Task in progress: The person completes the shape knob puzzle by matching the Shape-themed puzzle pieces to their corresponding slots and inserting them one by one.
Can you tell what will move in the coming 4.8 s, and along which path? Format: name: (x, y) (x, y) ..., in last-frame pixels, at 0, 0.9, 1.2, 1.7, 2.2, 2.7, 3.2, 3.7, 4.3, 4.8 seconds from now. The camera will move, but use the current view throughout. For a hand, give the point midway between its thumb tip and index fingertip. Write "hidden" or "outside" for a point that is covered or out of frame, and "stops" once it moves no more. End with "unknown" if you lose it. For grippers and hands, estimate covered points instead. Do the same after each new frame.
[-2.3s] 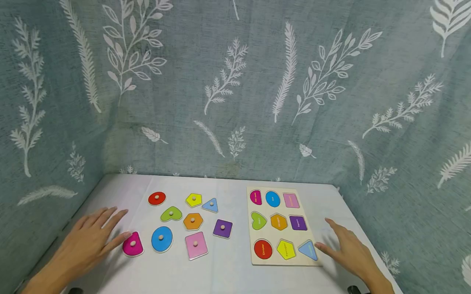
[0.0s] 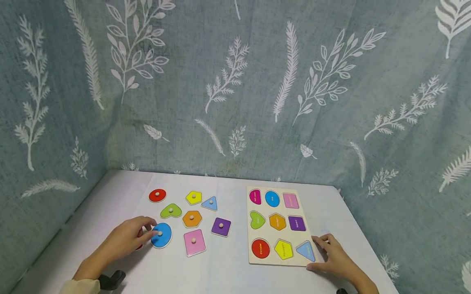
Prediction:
magenta semicircle puzzle piece: (138, 245) (138, 245) (133, 240) (133, 241) (133, 237) (146, 225) (156, 220) (167, 218) (181, 215) (193, 214)
left hand: (152, 232) (133, 238) (131, 239) (130, 240) (127, 236) (139, 226) (151, 221) (162, 218) (175, 215) (187, 214)

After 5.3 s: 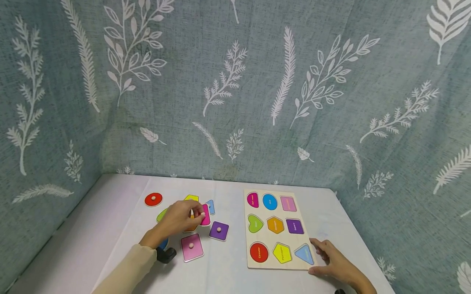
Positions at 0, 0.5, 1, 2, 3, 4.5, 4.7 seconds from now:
magenta semicircle puzzle piece: (204, 216) (216, 214) (233, 210) (251, 204) (254, 200) stops
left hand: (197, 216) (209, 214) (226, 210) (243, 204) (247, 199) (240, 200) (235, 200)

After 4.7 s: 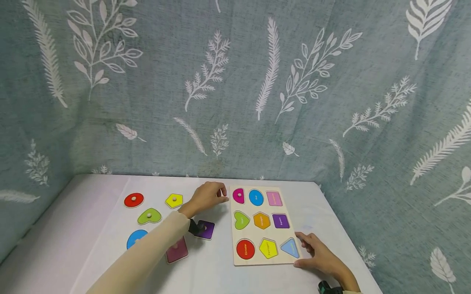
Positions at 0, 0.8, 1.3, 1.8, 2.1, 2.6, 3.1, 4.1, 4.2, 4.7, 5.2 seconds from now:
left hand: (221, 198) (189, 213) (173, 231) (161, 231) (150, 236) (138, 241) (136, 242) stops

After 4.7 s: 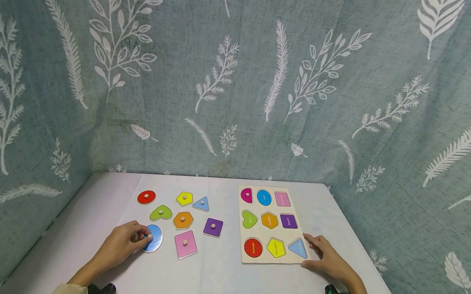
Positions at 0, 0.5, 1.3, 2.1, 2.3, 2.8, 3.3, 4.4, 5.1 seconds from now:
blue oval puzzle piece: (152, 238) (151, 236) (162, 231) (175, 226) (178, 225) (184, 224) (192, 220) (214, 216) (227, 212)
left hand: (146, 238) (146, 236) (156, 230) (169, 224) (171, 223) (178, 222) (185, 220) (207, 216) (221, 211)

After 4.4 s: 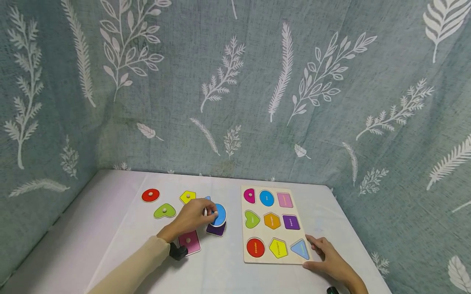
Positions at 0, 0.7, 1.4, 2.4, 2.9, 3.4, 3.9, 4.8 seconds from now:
blue oval puzzle piece: (218, 215) (230, 211) (244, 206) (260, 202) (265, 199) stops
left hand: (210, 214) (224, 210) (237, 206) (253, 201) (256, 198) stops

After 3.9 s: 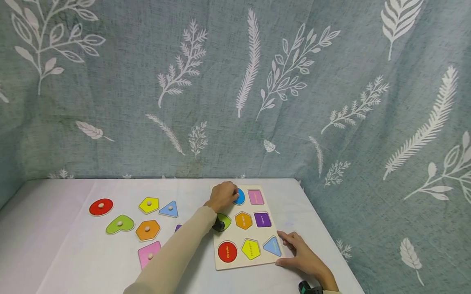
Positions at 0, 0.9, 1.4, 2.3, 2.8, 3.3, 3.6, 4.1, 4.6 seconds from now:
left hand: (231, 195) (228, 197) (227, 196) (184, 210) (155, 237) (146, 254) (145, 259) stops

